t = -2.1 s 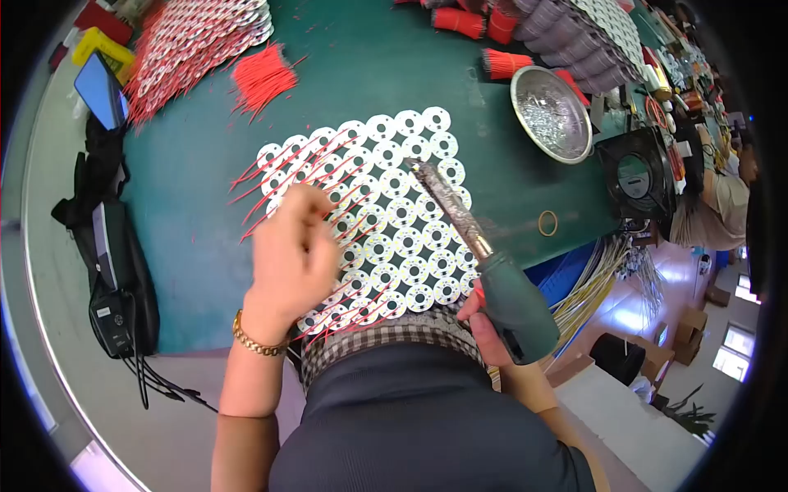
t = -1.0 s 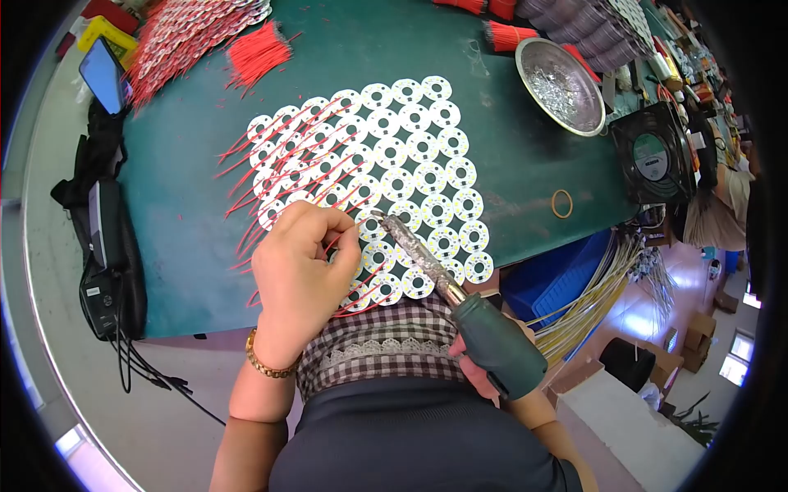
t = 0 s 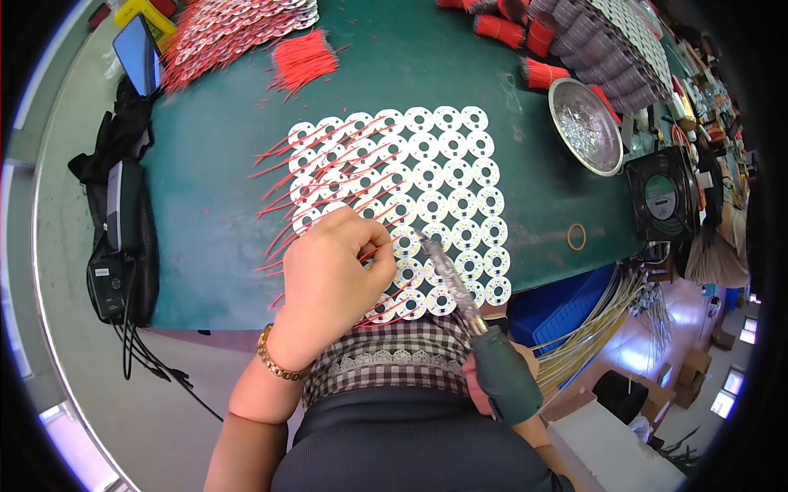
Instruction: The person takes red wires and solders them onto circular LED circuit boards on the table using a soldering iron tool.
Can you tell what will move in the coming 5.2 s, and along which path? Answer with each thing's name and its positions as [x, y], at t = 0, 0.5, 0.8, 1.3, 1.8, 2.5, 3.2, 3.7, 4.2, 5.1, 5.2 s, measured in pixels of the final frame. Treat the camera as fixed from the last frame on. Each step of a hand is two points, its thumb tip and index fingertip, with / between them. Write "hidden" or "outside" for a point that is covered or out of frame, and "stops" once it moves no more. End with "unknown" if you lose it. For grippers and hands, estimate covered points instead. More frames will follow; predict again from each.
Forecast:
soldering gun with dark green handle: [488, 344] [491, 330] [484, 337] [477, 335] [485, 339] [492, 341] [478, 343] [477, 346] [519, 345] [497, 360] [487, 360]
small bunch of red wires: hidden hidden hidden [302, 83] [392, 240] [397, 255] [398, 252] [398, 251] [399, 250] [397, 280] [398, 280]
left hand: [373, 247]/[378, 246] [329, 152]/[321, 155] [311, 81]/[300, 76] [294, 70]/[293, 68] [380, 244]/[372, 251] [386, 260]/[385, 268] [384, 260]/[383, 269] [385, 260]/[383, 268] [385, 260]/[384, 268] [379, 284]/[378, 292] [379, 284]/[377, 293]
right hand: [459, 372]/[466, 354] [470, 363]/[473, 353] [467, 367]/[470, 363] [455, 366]/[464, 358] [456, 372]/[464, 347] [469, 375]/[473, 358] [457, 384]/[466, 362] [456, 387]/[469, 367] [471, 383]/[483, 357] [478, 388]/[478, 364] [465, 392]/[472, 370]

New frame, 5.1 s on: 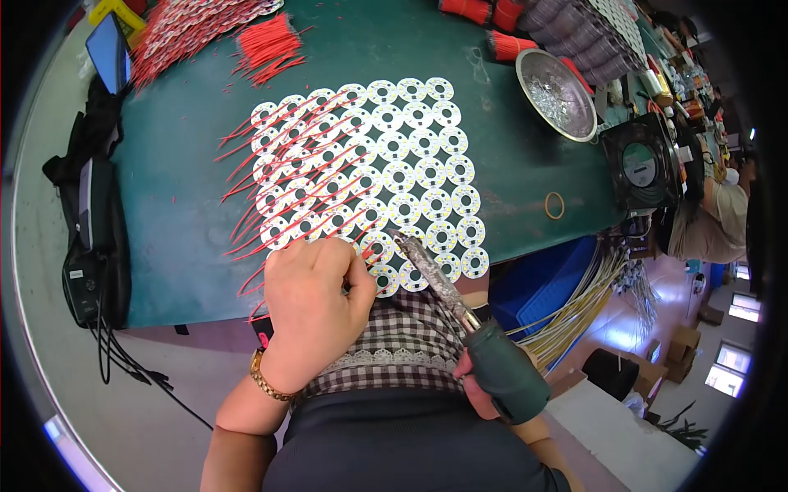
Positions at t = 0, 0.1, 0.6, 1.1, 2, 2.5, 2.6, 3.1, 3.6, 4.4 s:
soldering gun with dark green handle: [483, 338] [472, 340] [462, 344] [458, 346] [490, 330] [508, 345] [503, 346] [484, 341] [478, 343] [489, 349]
small bunch of red wires: [367, 256] [368, 256] [367, 254] [364, 256] [311, 254] [402, 241] stops
left hand: [349, 262]/[348, 269] [349, 262]/[347, 271] [348, 261]/[346, 271] [350, 262]/[344, 271] [313, 261]/[306, 274] [398, 249]/[378, 260] [397, 249]/[377, 262] stops
right hand: [465, 370]/[462, 344] [452, 376]/[457, 351] [449, 373]/[457, 355] [450, 381]/[461, 355] [454, 360]/[460, 344] [468, 372]/[475, 353] [465, 378]/[471, 355] [460, 381]/[470, 352] [464, 369]/[473, 353] [460, 379]/[467, 359]

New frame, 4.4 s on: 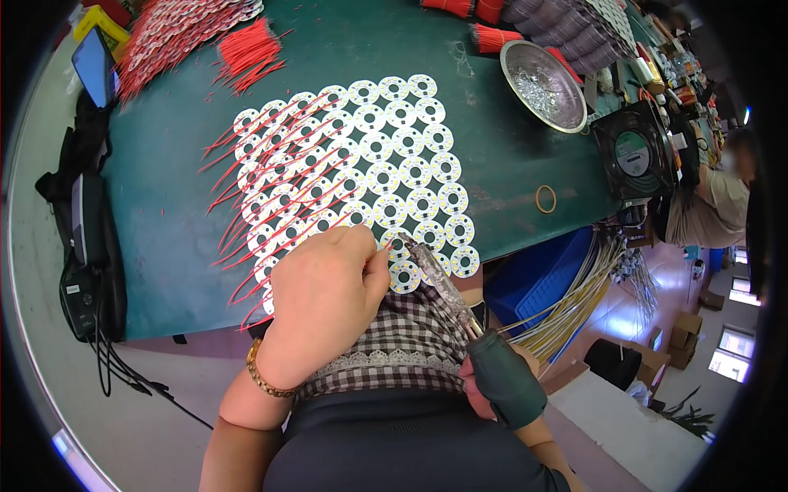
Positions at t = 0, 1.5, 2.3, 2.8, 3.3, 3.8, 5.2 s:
soldering gun with dark green handle: [485, 347] [496, 343] [481, 341] [491, 346] [485, 338] [502, 326] [487, 338]
right hand: [456, 378]/[462, 358] [454, 385]/[461, 354] [454, 377]/[456, 352] [452, 384]/[459, 357] [461, 372]/[465, 348] [473, 374]/[473, 336] [463, 375]/[464, 346]

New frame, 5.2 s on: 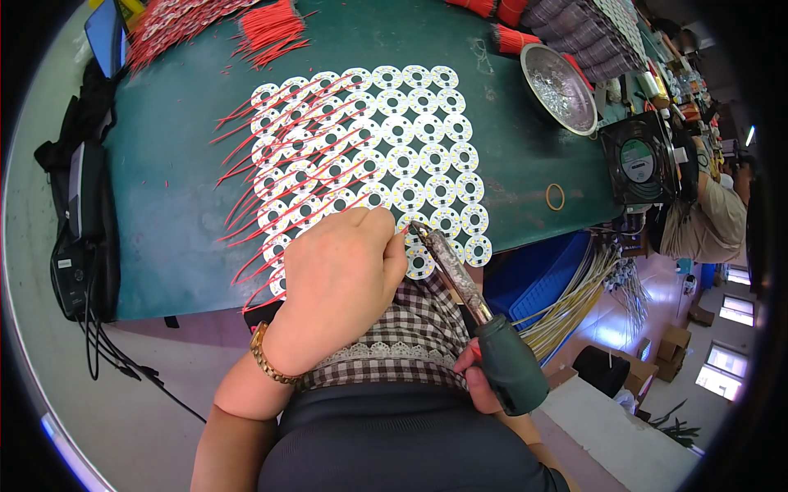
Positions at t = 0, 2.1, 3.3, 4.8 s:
right hand: [467, 367]/[469, 338] [449, 376]/[457, 357] [454, 362]/[460, 342] [466, 370]/[476, 334]

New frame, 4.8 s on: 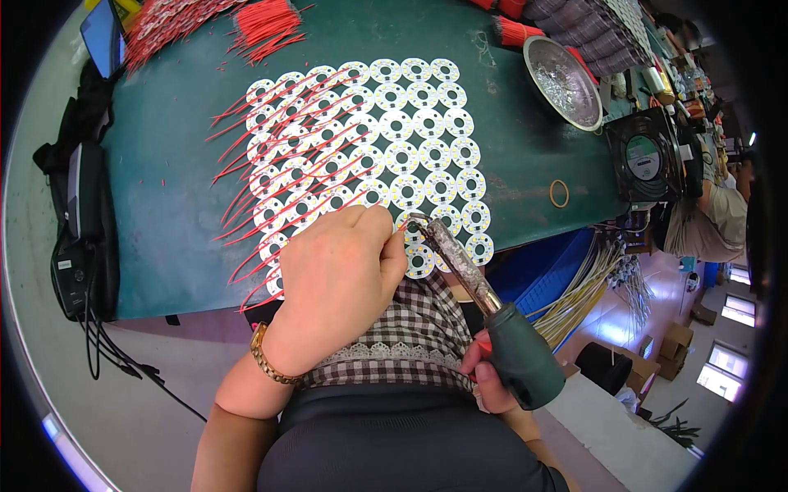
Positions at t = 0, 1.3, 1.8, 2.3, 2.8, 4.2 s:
soldering gun with dark green handle: [504, 322] [526, 315] [516, 313] [494, 330] [493, 331] [507, 321]
right hand: [466, 371]/[477, 333] [498, 368]/[487, 325] [486, 366]/[482, 325] [468, 361]/[471, 341] [467, 361]/[469, 348] [472, 371]/[479, 328]

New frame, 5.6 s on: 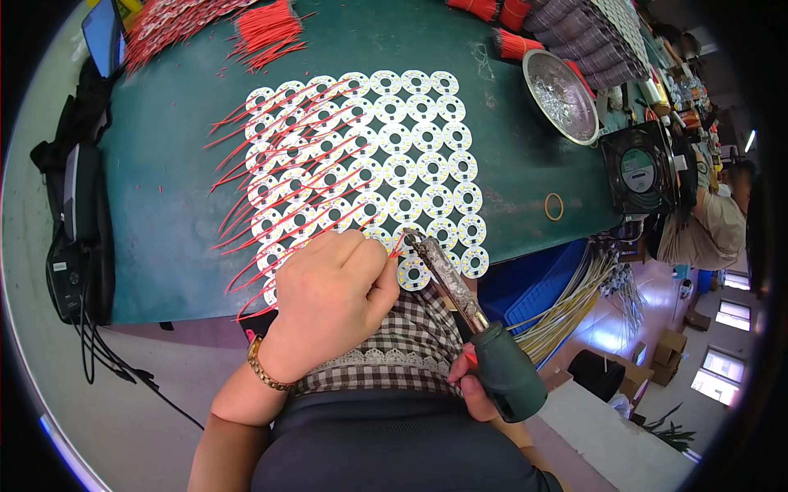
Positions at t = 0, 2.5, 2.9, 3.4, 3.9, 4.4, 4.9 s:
soldering gun with dark green handle: [490, 338] [498, 356] [510, 335] [526, 341] [510, 343] [503, 342] [492, 370]
small bunch of red wires: [394, 253] [388, 255] [390, 254] [413, 252] [408, 250] stops
left hand: [385, 261]/[366, 278] [379, 262]/[363, 279] [378, 263]/[363, 277] [407, 260]/[396, 269] [400, 254]/[386, 271] stops
right hand: [455, 377]/[462, 343] [448, 381]/[456, 364] [471, 381]/[480, 340] [484, 389]/[493, 347] [480, 397]/[477, 362] [471, 392]/[472, 367] [454, 394]/[460, 378]

